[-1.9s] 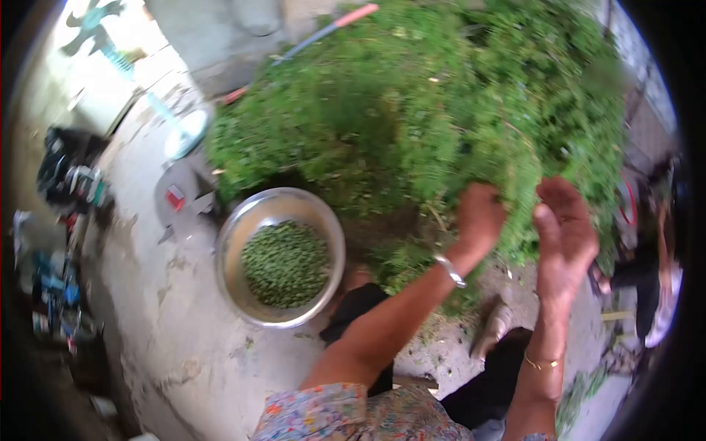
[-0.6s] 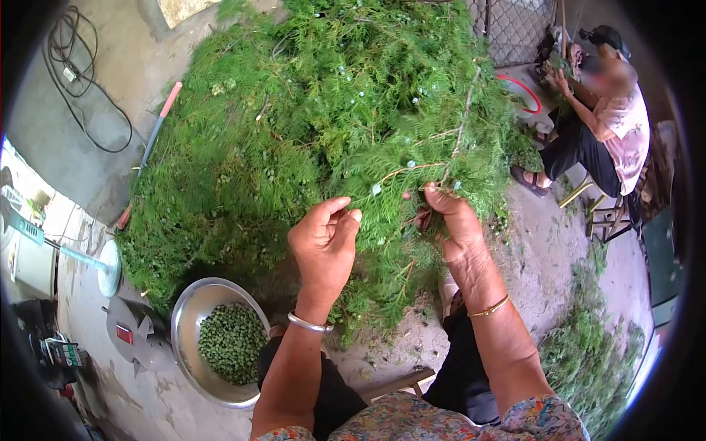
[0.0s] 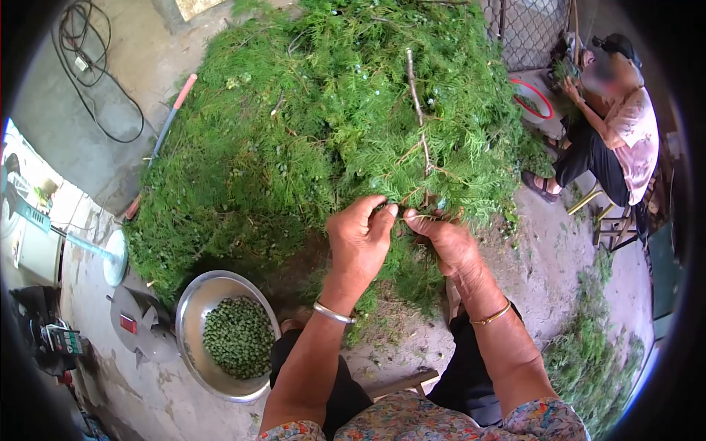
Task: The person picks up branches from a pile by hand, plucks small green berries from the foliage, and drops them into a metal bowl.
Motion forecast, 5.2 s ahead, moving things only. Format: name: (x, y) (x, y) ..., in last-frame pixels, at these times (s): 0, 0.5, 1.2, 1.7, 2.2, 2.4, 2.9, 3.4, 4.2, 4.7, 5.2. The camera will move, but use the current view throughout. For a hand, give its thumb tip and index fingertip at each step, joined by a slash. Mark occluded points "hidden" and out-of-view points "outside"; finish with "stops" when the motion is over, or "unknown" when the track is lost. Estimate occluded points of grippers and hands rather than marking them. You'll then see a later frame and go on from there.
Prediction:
large cypress branch with blue-green berries: (425, 193) (427, 198) (411, 212) (410, 207) (426, 204) (404, 208) (401, 205) (395, 212) (399, 206) (412, 204) (425, 205)
left hand: (391, 209)/(384, 199) (396, 227)/(386, 230) (387, 218)/(375, 232) (369, 218)/(366, 228) (386, 205)/(399, 217) (421, 230)/(417, 215) (380, 202)/(379, 201) (406, 227)/(394, 221) (381, 210)/(386, 219) (369, 205)/(385, 204) (357, 198)/(379, 206)
right hand: (406, 212)/(405, 204) (405, 211)/(405, 205) (414, 221)/(413, 209) (404, 221)/(402, 214) (407, 234)/(411, 228) (404, 247)/(411, 231) (398, 229)/(405, 211) (403, 229)/(396, 225) (403, 230)/(417, 237) (408, 212)/(412, 222) (413, 210)/(419, 225)

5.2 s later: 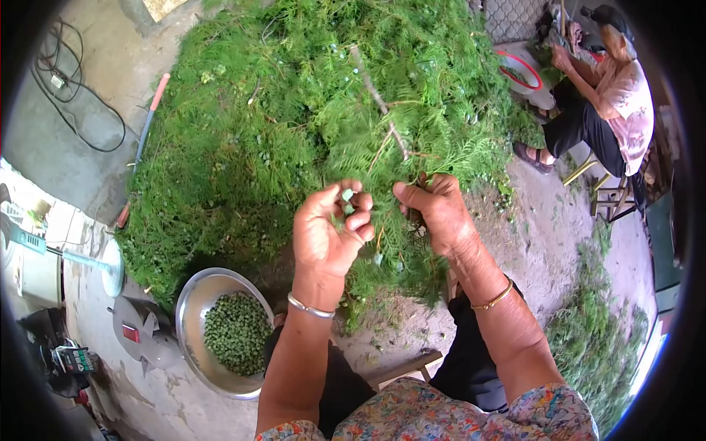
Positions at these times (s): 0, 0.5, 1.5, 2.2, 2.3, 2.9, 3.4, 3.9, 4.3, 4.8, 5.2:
large cypress branch with blue-green berries: (406, 182) (422, 173) (448, 177) (434, 187) (432, 187) (433, 186) (441, 193) (447, 192) (424, 200) (417, 234) (419, 251)
left hand: (331, 180)/(354, 187) (392, 219)/(384, 224) (409, 242)/(411, 242) (407, 213)/(405, 219) (405, 218)/(404, 225) (407, 224)/(406, 220) (315, 188)/(337, 196) (411, 235)/(406, 221) (406, 219)/(396, 230) (396, 250)/(390, 244) (380, 275)/(373, 264)
right hand: (394, 189)/(401, 204) (426, 161)/(429, 174) (461, 147)/(458, 154) (449, 157)/(446, 163) (444, 158)/(441, 169) (449, 152)/(445, 166) (471, 159)/(465, 150) (472, 151)/(468, 151) (454, 158)/(452, 164) (446, 163)/(443, 162) (437, 172)/(431, 175)

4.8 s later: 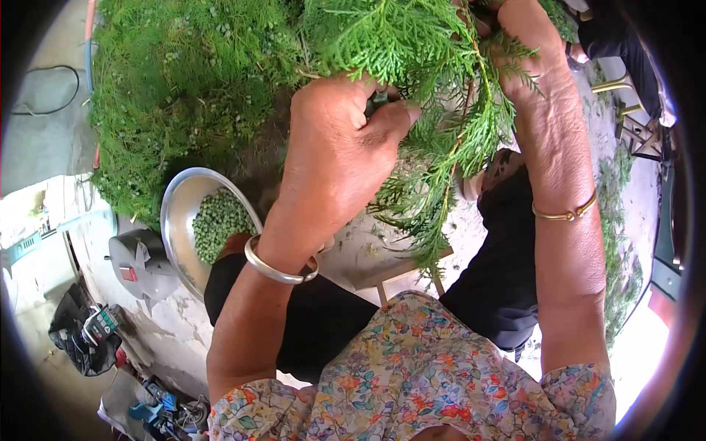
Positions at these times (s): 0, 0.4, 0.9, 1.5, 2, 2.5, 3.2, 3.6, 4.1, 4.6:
large cypress branch with blue-green berries: (436, 88) (442, 115) (478, 103) (503, 124) (491, 150) (502, 158) (515, 139) (504, 103) (510, 42) (595, 83)
left hand: (404, 107)/(391, 96) (372, 155)/(357, 131) (195, 257)/(173, 236) (267, 264)/(265, 247) (251, 335)/(249, 326) (262, 308)/(257, 295) (276, 298)/(265, 288) (277, 288)/(265, 278) (414, 142)/(422, 143) (449, 131)/(451, 99)
right hand: outside outside outside outside outside outside outside/(540, 3) outside/(548, 7) outside unknown

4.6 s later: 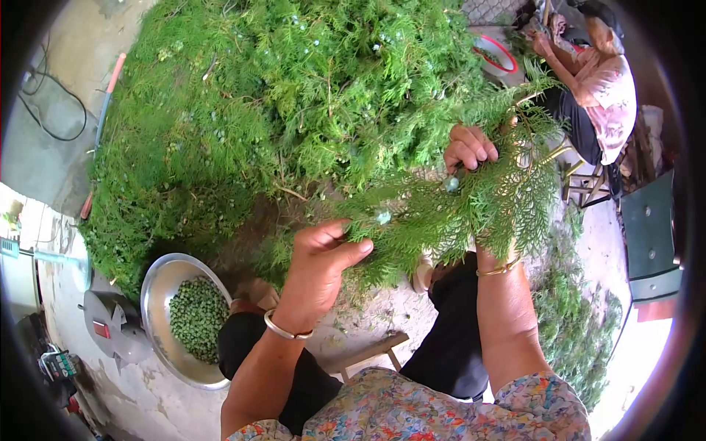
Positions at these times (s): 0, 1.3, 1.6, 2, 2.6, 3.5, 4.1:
large cypress branch with blue-green berries: (474, 193) (452, 189) (466, 199) (434, 192) (430, 193) (463, 199) (430, 188)
left hand: (369, 247)/(371, 229) (266, 210)/(277, 215) (244, 224)/(260, 220) (387, 259)/(377, 250) (375, 249)/(364, 241) (162, 289)/(154, 283) (331, 260)/(346, 228)
right hand: (509, 138)/(499, 159) (486, 129)/(446, 133) (477, 138)/(442, 145) (425, 132)/(378, 166) (437, 154)/(415, 179) (508, 138)/(498, 159) (438, 168)/(417, 198)

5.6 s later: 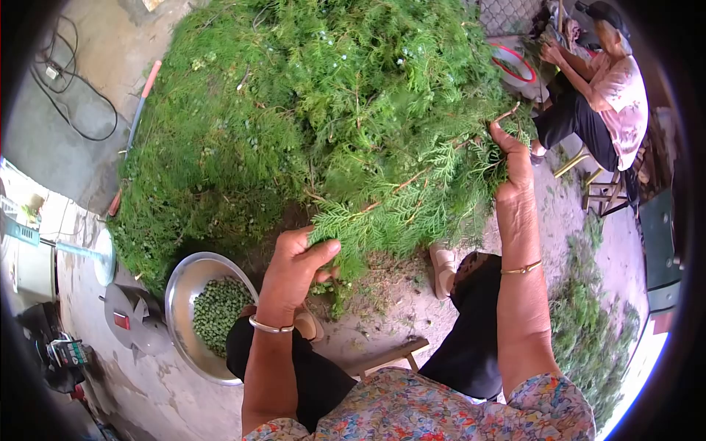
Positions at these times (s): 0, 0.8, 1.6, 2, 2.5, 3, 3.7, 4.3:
small cypress branch with green berries: (333, 281) (333, 281) (326, 261) (337, 260) (345, 218) (393, 165) (386, 166) (392, 175)
left hand: (335, 242)/(340, 241) (304, 235)/(305, 235) (331, 270)/(319, 267) (320, 250)/(317, 252) (328, 218)/(324, 212) (298, 165)/(287, 147) (326, 199)/(327, 196) (270, 195)/(292, 204)
right hand: (495, 123)/(487, 122) (607, 375)/(601, 376) (430, 186)/(421, 198) (419, 178)/(416, 194) (390, 213)/(395, 192) (386, 171)/(384, 165) (393, 151)/(393, 140) (414, 144)/(409, 142)

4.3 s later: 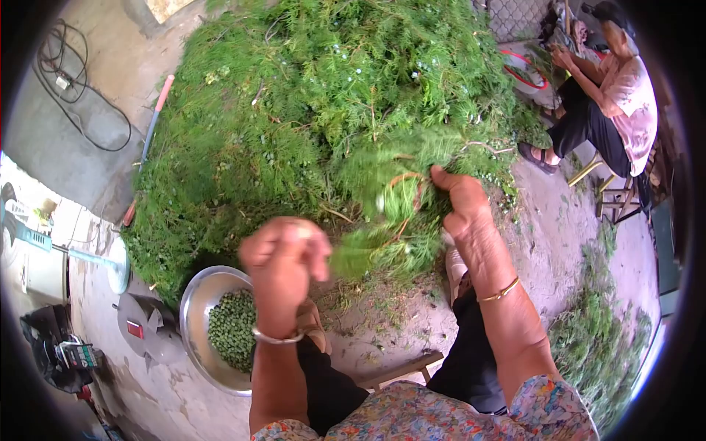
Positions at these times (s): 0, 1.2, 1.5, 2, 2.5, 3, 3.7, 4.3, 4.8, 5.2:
small cypress branch with green berries: (410, 198) (415, 198) (427, 183) (408, 187) (404, 190) (400, 195) (413, 195) (443, 176) (428, 194) (415, 202)
left hand: (291, 225)/(313, 233) (355, 209)/(356, 224) (278, 215)/(292, 220) (380, 262)/(379, 259) (376, 246)/(367, 224) (383, 239)/(376, 228) (406, 260)/(402, 258) (413, 311)/(414, 316) (369, 243)/(375, 248) (399, 256)/(405, 247)
right hand: (433, 165)/(427, 163) (430, 180)/(426, 176) (462, 160)/(454, 162) (444, 165)/(432, 164) (442, 167)/(430, 168) (430, 169)/(421, 170) (439, 167)/(432, 170) (475, 148)/(469, 147) (463, 149)/(453, 149) (443, 153)/(433, 161)

